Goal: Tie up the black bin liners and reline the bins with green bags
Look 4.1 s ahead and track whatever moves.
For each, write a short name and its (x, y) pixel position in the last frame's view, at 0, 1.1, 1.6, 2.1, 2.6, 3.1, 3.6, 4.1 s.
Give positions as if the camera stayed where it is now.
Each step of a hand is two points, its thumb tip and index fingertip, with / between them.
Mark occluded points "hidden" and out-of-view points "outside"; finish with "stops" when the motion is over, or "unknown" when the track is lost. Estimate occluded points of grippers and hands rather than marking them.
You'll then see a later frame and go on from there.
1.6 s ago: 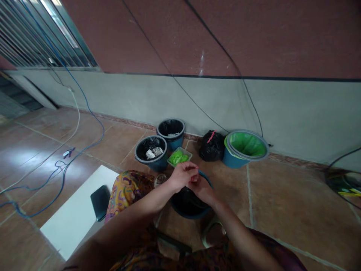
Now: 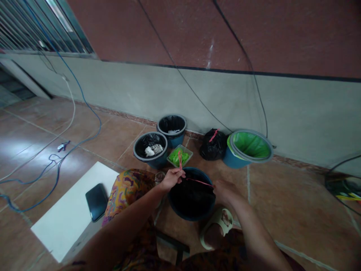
right hand: (211, 189)/(208, 190) (195, 173)/(191, 175) (201, 164)/(201, 163) (195, 190)/(196, 196) (194, 180)/(187, 181) (194, 178)/(190, 179) unknown

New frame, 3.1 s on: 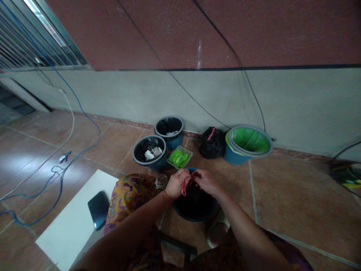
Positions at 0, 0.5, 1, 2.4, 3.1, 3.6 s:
left hand: (191, 178)/(191, 181) (183, 182)/(186, 183) (189, 173)/(190, 180) (196, 181)/(195, 181) (191, 184)/(195, 183) (192, 179)/(192, 181)

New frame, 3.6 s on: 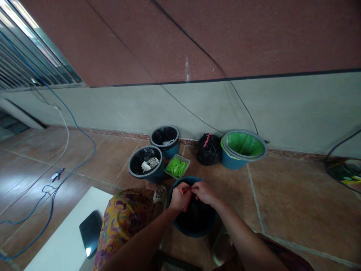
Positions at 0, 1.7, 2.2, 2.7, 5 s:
black bin liner with red drawstring: (193, 213) (194, 212) (193, 204) (197, 168) (185, 146)
left hand: (190, 190)/(191, 192) (196, 202)/(198, 204) (200, 182)/(206, 183) (201, 139)/(205, 139) unknown
right hand: (192, 190)/(190, 195) (194, 204)/(190, 198) unknown

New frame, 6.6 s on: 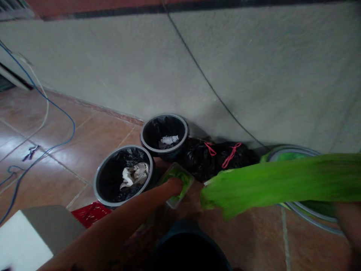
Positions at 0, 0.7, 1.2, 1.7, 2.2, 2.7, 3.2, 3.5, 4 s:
left hand: (192, 184)/(189, 184) (171, 227)/(171, 209) unknown

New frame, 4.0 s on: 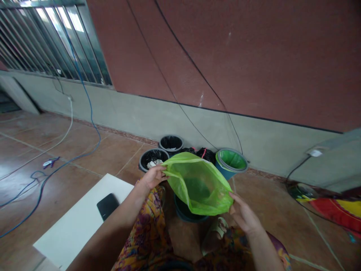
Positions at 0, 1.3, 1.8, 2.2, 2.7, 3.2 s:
green plastic bin bag: (197, 184) (201, 188) (203, 183) (198, 184) (198, 177) (201, 179)
left hand: (166, 170)/(168, 166) (161, 175)/(163, 172) (164, 169)/(163, 169) unknown
right hand: (228, 193)/(223, 191) (252, 200)/(254, 199) (253, 201)/(254, 196) (236, 212)/(241, 207) (192, 182)/(189, 179) (223, 189)/(219, 184)

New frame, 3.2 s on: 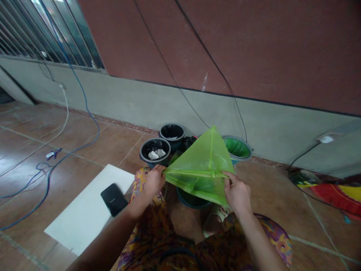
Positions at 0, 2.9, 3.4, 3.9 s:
green plastic bin bag: (203, 169) (192, 189) (195, 186) (196, 191)
left hand: (162, 174)/(168, 172) (171, 188)/(173, 188) (179, 178)/(181, 172) unknown

